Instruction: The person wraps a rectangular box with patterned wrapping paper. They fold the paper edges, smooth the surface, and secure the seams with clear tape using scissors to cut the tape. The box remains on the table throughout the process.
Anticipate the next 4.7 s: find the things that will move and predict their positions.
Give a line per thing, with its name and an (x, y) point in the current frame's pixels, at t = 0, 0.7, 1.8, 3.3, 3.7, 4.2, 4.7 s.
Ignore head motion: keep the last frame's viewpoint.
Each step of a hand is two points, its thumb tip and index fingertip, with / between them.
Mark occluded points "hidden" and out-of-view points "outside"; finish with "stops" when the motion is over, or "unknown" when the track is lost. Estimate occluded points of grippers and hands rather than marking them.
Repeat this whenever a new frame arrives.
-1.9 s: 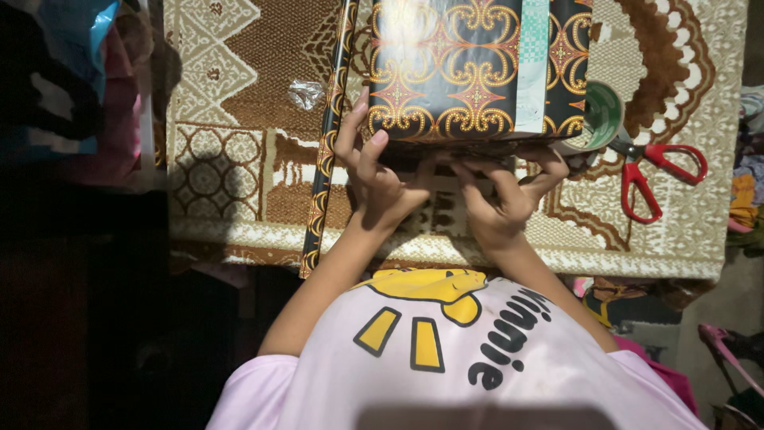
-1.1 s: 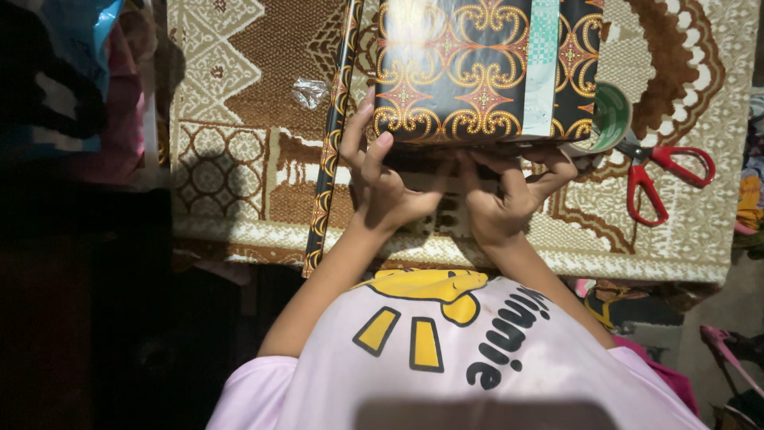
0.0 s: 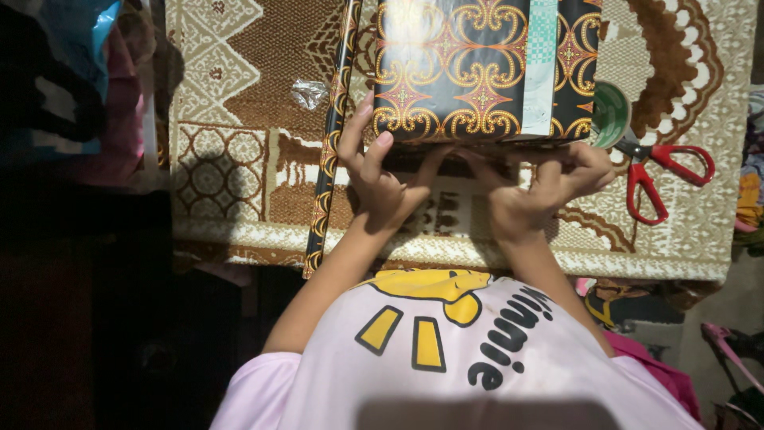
box in black and gold patterned wrapping paper: (486, 72) (483, 73) (482, 73) (453, 49) (435, 44) (433, 45) (362, 78)
left hand: (444, 145)/(386, 136) (458, 152)/(384, 130) (446, 154)/(367, 127) (388, 180)/(316, 140) (484, 165)/(474, 114) (491, 111)/(500, 37) (452, 173)/(462, 136)
right hand: (463, 160)/(532, 147) (470, 154)/(572, 148) (493, 157)/(592, 120) (531, 120)/(517, 103) (471, 156)/(443, 138) (589, 50)/(532, 28) (565, 41)/outside

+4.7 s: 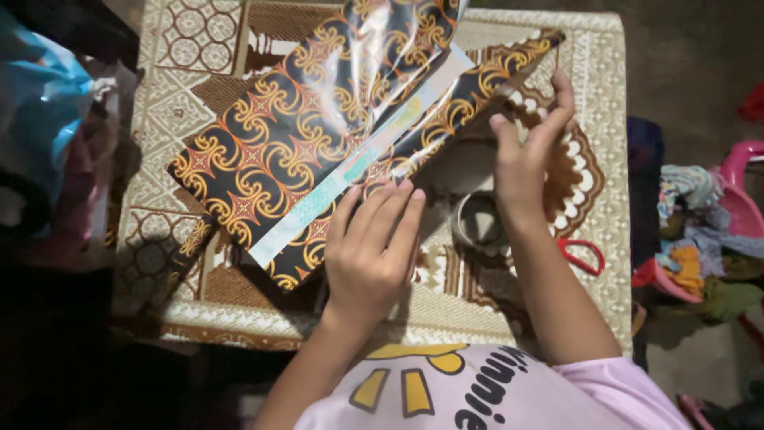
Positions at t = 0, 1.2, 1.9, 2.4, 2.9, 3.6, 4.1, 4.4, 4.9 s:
box in black and gold patterned wrapping paper: (332, 149) (359, 150) (400, 145) (382, 146) (390, 141) (417, 119) (402, 112) (411, 119) (403, 120)
thin roll of patterned wrapping paper: (203, 229) (203, 229) (207, 154) (191, 183) stops
left hand: (410, 223)/(416, 193) (211, 242)/(208, 213) (212, 208)/(194, 202) (284, 226)/(290, 185) (254, 185)/(279, 136) (306, 188)/(290, 201) (286, 114)/(324, 99) (294, 66)/(345, 64) (303, 117)/(344, 91)
right hand: (499, 117)/(543, 76) (489, 129)/(521, 87) (485, 155)/(474, 129) (480, 170)/(537, 145) (463, 200)/(525, 184) (516, 219)/(550, 206) (435, 226)/(433, 231) (378, 249)/(373, 236) (435, 220)/(436, 204)

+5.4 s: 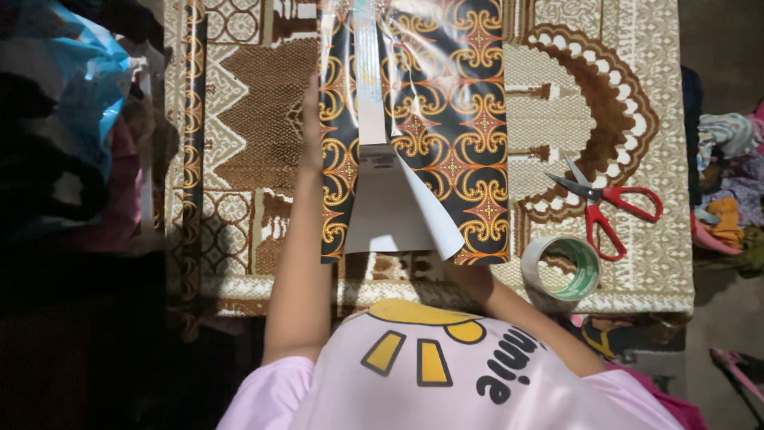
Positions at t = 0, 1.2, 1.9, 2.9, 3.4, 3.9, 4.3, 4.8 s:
box in black and gold patterned wrapping paper: (414, 84) (409, 101) (421, 101) (424, 95) (424, 96) (420, 99) (431, 99) (418, 103)
left hand: (312, 80)/(342, 57) (390, 236)/(323, 157) (417, 268)/(413, 225) (416, 187)/(427, 171) (415, 185)/(420, 176) (403, 190)/(403, 170) (450, 244)/(454, 225) (457, 182)/(465, 164)
right hand: (423, 238)/(425, 222) (466, 216)/(467, 179) (462, 229)/(465, 205) (432, 186)/(421, 130) (442, 204)/(430, 146) (417, 227)/(412, 173) (427, 210)/(422, 172) (439, 273)/(432, 261)

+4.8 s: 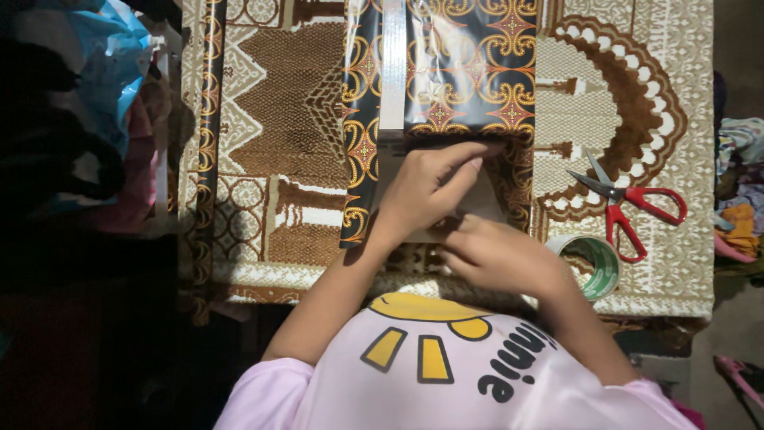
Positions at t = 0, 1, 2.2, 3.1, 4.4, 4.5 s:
left hand: (475, 163)/(484, 144) (475, 171)/(474, 152) (468, 172)/(468, 159) (430, 183)/(428, 163) (443, 214)/(442, 198) (441, 221)/(441, 198)
right hand: (450, 256)/(443, 244) (500, 176)/(544, 124) (463, 209)/(472, 178) (438, 212)/(457, 172) (454, 194)/(488, 174) (456, 190)/(489, 172)

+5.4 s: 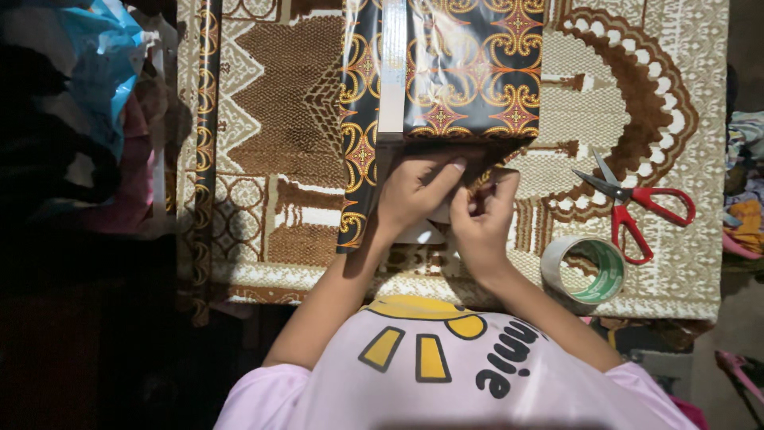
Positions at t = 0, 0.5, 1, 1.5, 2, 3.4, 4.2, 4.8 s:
left hand: (459, 168)/(471, 155) (431, 176)/(442, 167) (424, 183)/(420, 189) (410, 181)/(407, 166) (401, 176)/(397, 167) (489, 148)/(516, 120) (412, 170)/(408, 155) (397, 176)/(397, 167)
right hand: (460, 189)/(483, 174) (444, 180)/(471, 160) (434, 176)/(464, 159) (436, 172)/(461, 156) (435, 167)/(458, 151) (532, 166)/(553, 158) (470, 146)/(555, 120) (426, 158)/(539, 130)

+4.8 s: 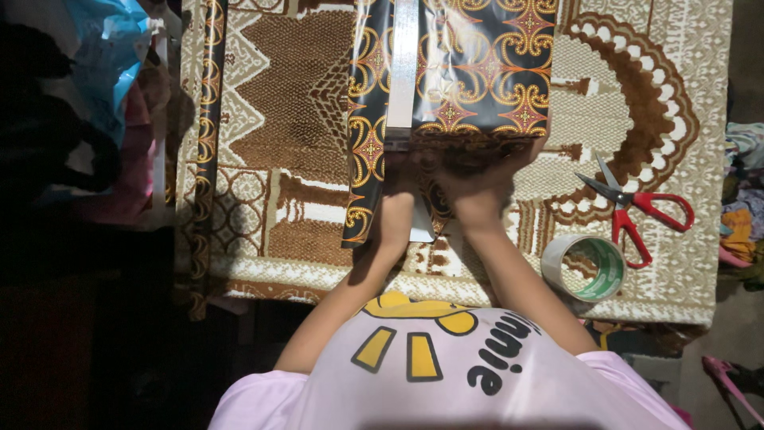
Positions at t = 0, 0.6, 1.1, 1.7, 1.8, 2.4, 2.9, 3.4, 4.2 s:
box in black and gold patterned wrapping paper: (452, 74) (454, 75) (455, 77) (452, 78) (450, 78) (419, 72) (415, 68) (425, 74) (423, 78)
clear tape roll with green core: (584, 268) (584, 268) (584, 268) (584, 268) (584, 268) (619, 256) (563, 178) (533, 194) (544, 190)
left hand: (402, 177)/(402, 168) (440, 206)/(437, 195) (436, 206)/(437, 184) (442, 197)/(446, 178) (461, 199)/(465, 168) (463, 175)/(438, 160) (460, 183)/(434, 158) (453, 185)/(443, 180) (493, 227)/(514, 200)
right hand: (431, 160)/(545, 134) (430, 159)/(538, 135) (434, 158)/(543, 133) (428, 149)/(533, 132) (448, 137)/(531, 120) (526, 169)/(562, 123) (508, 201)/(511, 137) (540, 192)/(536, 159) (552, 202)/(535, 189)

